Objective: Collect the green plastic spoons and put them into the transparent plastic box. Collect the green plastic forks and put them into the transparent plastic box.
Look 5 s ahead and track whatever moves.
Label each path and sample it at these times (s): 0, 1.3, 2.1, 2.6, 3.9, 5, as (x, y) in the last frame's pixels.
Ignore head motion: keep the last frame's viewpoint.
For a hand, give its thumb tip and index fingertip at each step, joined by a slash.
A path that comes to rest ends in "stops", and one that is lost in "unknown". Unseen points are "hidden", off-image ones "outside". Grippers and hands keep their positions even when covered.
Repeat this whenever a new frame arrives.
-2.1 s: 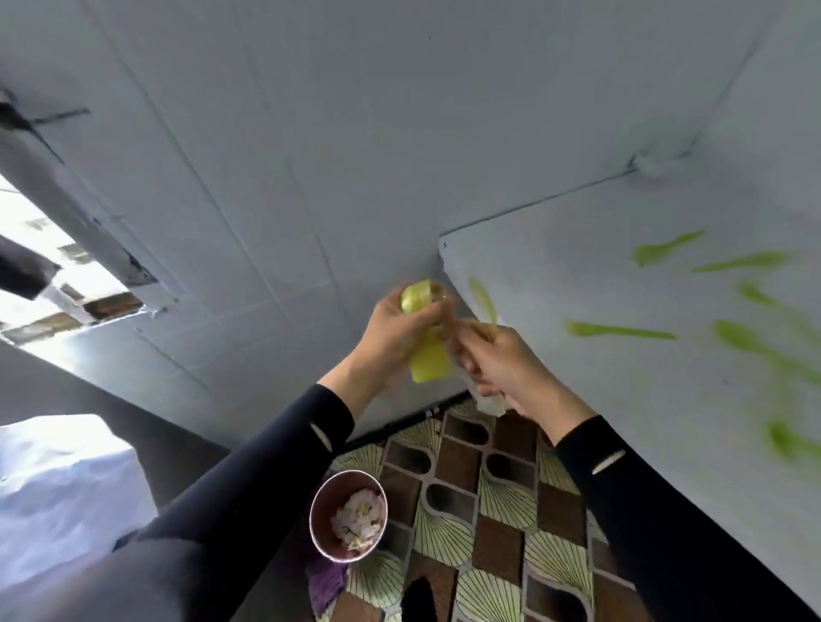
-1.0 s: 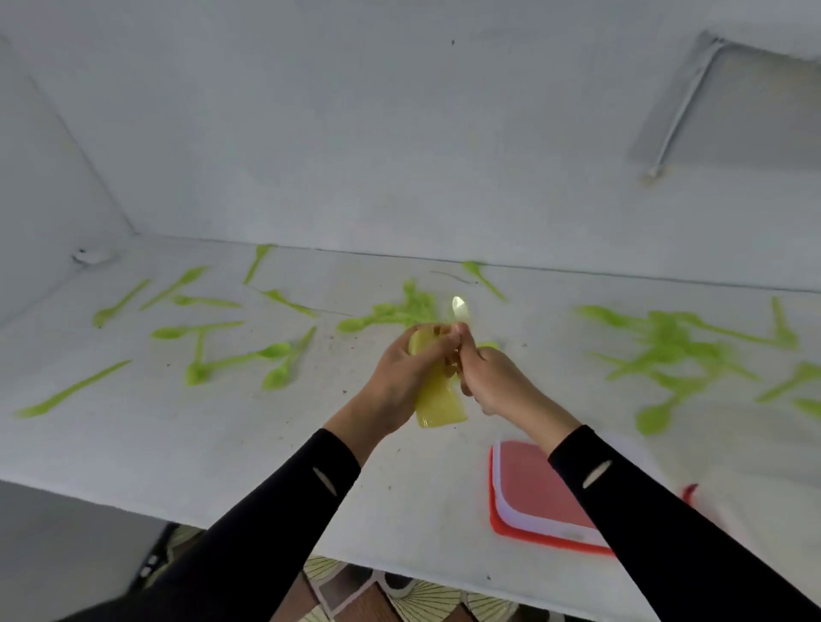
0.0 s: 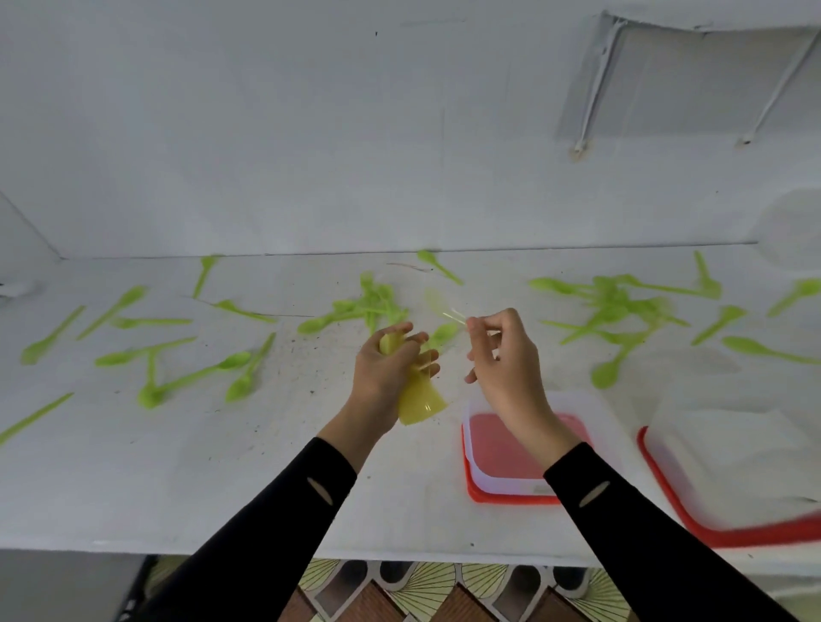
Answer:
stack of translucent yellow spoons: (410, 381) (428, 374) (516, 432) (489, 444) hidden (488, 437)
transparent plastic box: hidden hidden hidden hidden outside (390, 202)
red plastic lid: hidden hidden hidden hidden outside (386, 171)
left hand: (419, 345)/(414, 330) (438, 321)/(430, 314) (472, 397)/(486, 384) (474, 402)/(483, 395) outside (383, 181)/(384, 160)
right hand: (473, 319)/(479, 332) (446, 362)/(429, 356) (498, 446)/(522, 427) (478, 442)/(508, 447) outside (420, 269)/(447, 86)

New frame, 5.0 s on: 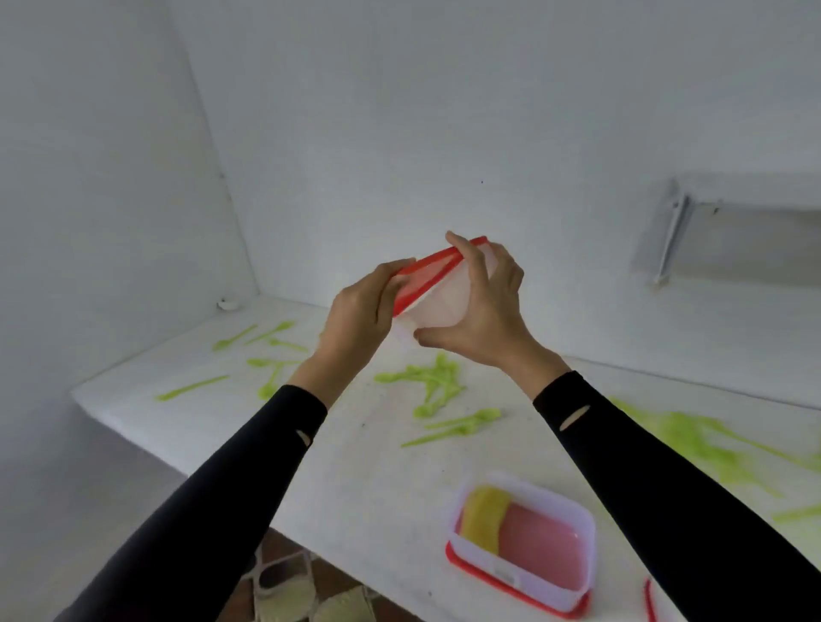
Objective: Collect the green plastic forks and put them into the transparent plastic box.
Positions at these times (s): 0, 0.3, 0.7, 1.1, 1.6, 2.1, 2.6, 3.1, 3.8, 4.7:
transparent plastic box: (446, 292) (425, 409) (403, 407) (404, 468) (403, 473) (378, 472) stops
red plastic lid: (434, 271) (381, 386) (397, 491) (396, 488) (395, 490) (378, 487) (378, 487) hidden hidden hidden
bunch of green plastic spoons: hidden hidden hidden hidden hidden hidden (650, 503) (667, 436) (670, 378) (666, 404)
left hand: (399, 275)/(411, 265) (331, 375)/(335, 377) (322, 489)/(332, 490) (319, 447)/(347, 476) (337, 460)/(348, 463) (495, 417)/(506, 412) (658, 513)/(627, 490) (666, 441)/(667, 445) (694, 379)/(675, 381) (666, 413)/(660, 398)
right hand: (417, 331)/(453, 230) (388, 451)/(401, 355) (381, 466)/(429, 422) (408, 517)/(434, 472) (403, 521)/(416, 477) (554, 458)/(550, 446) outside outside outside outside

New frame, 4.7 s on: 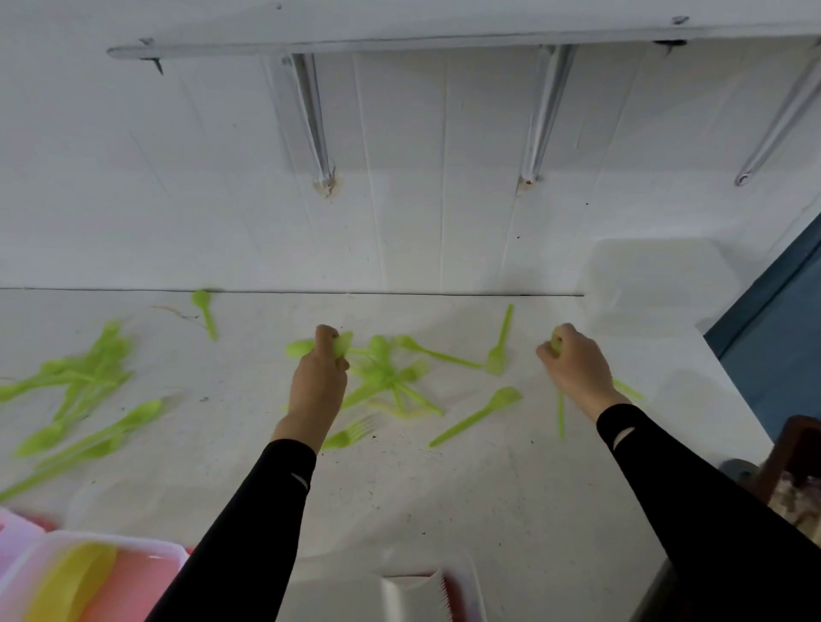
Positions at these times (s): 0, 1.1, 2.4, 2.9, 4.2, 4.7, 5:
bunch of green plastic spoons: (339, 346) (338, 367) (388, 389) (407, 392) (401, 431) (432, 445) (437, 438)
bunch of green plastic spoons: (562, 378) (426, 375) (482, 402) (473, 434) (487, 428) (492, 431) (483, 421)
left hand: (338, 358)/(333, 341) (331, 342)/(305, 344) (387, 328)/(394, 335) (387, 332)/(405, 343) (393, 333)/(405, 357) (447, 377)/(460, 393) (423, 376)/(432, 371)
right hand: (545, 346)/(556, 348) (414, 378)/(409, 346) (445, 356)/(429, 391) (421, 394)/(424, 453) (451, 374)/(449, 380) (442, 383)/(437, 393) (467, 369)/(470, 377)

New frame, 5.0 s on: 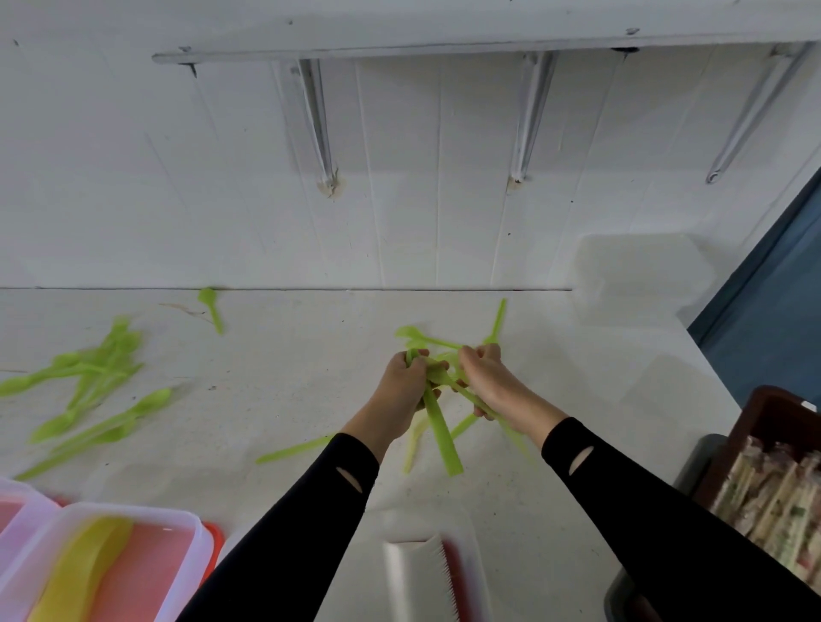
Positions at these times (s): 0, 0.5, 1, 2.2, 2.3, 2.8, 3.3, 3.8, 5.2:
translucent yellow spoon: (414, 444) (414, 444) (414, 444) (142, 472) (86, 532) hidden hidden hidden hidden
bunch of green plastic spoons: (435, 417) (445, 416) (471, 405) (369, 390) (333, 394) (255, 453) (118, 466) outside (68, 567)
left hand: (421, 359)/(430, 355) (448, 331)/(456, 361) (432, 325)/(441, 341) (127, 460)/(133, 444) (73, 514)/(52, 505) (99, 534)/(88, 529) outside/(7, 480) outside outside
right hand: (462, 351)/(465, 361) (458, 354)/(453, 354) (439, 365)/(429, 379) (312, 378)/(310, 384) (272, 385)/(267, 393) (164, 452)/(162, 443) outside/(24, 467) outside (138, 356)/(138, 358)

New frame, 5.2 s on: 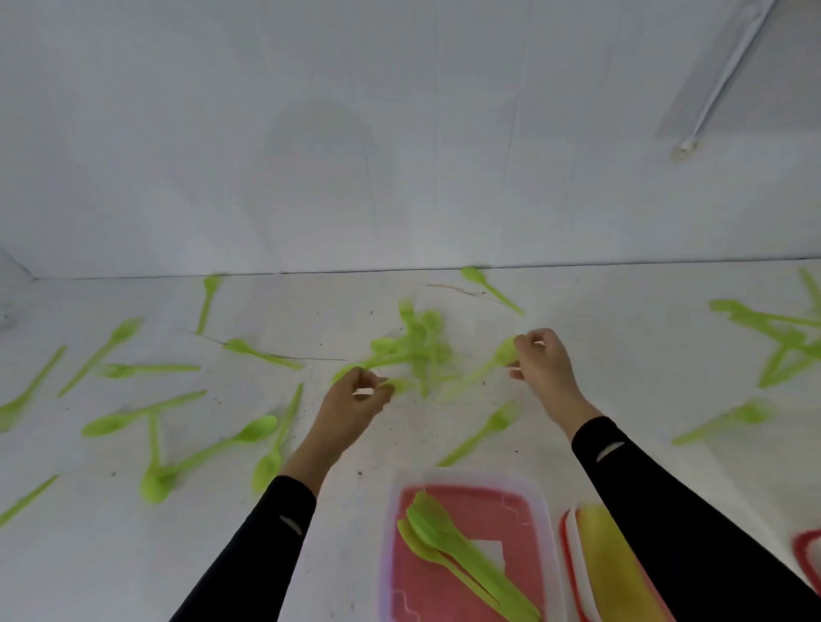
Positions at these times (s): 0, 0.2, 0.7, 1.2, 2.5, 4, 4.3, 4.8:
bunch of green plastic spoons: (378, 383) (321, 386) (329, 365) (310, 314) (298, 439) (101, 428) (95, 430) (9, 453)
bunch of green plastic spoons: (494, 362) (501, 345) (437, 318) (497, 281) (378, 437) (245, 421) (260, 451) (134, 400)
left hand: (394, 385)/(378, 392) (316, 353)/(304, 352) (353, 376)/(327, 372) (314, 307)/(322, 297) (254, 401)/(273, 401) (120, 393)/(105, 398) (110, 381)/(114, 376) (12, 396)/(6, 397)
right hand: (516, 340)/(520, 341) (495, 308)/(494, 303) (430, 323)/(442, 320) (489, 285)/(495, 291) (307, 430)/(325, 435) (229, 438)/(238, 438) (258, 470)/(259, 458) (114, 412)/(120, 389)

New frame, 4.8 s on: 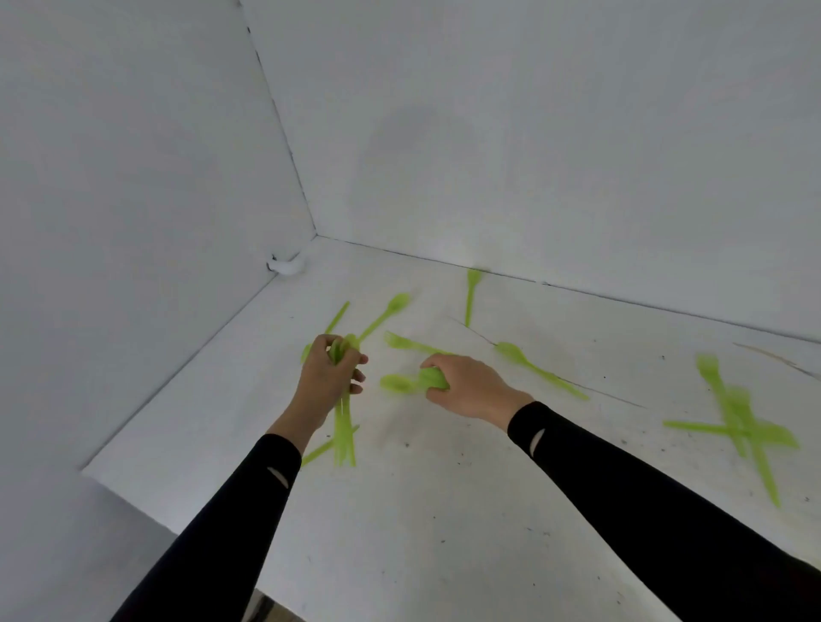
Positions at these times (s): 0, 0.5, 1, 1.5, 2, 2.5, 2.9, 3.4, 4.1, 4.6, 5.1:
bunch of green plastic spoons: (344, 398) (327, 327) (375, 314) (501, 395) (749, 496) outside outside outside outside outside outside
bunch of green plastic spoons: (439, 381) (416, 377) (459, 332) (595, 362) outside outside hidden hidden hidden hidden hidden
left hand: (355, 347)/(348, 346) (344, 323)/(339, 330) (384, 315)/(378, 317) (536, 314)/(533, 340) (759, 407)/(761, 401) outside outside outside outside outside outside
right hand: (426, 388)/(423, 365) (392, 377)/(394, 361) (442, 314)/(452, 327) (560, 315)/(572, 308) outside outside outside outside outside outside outside

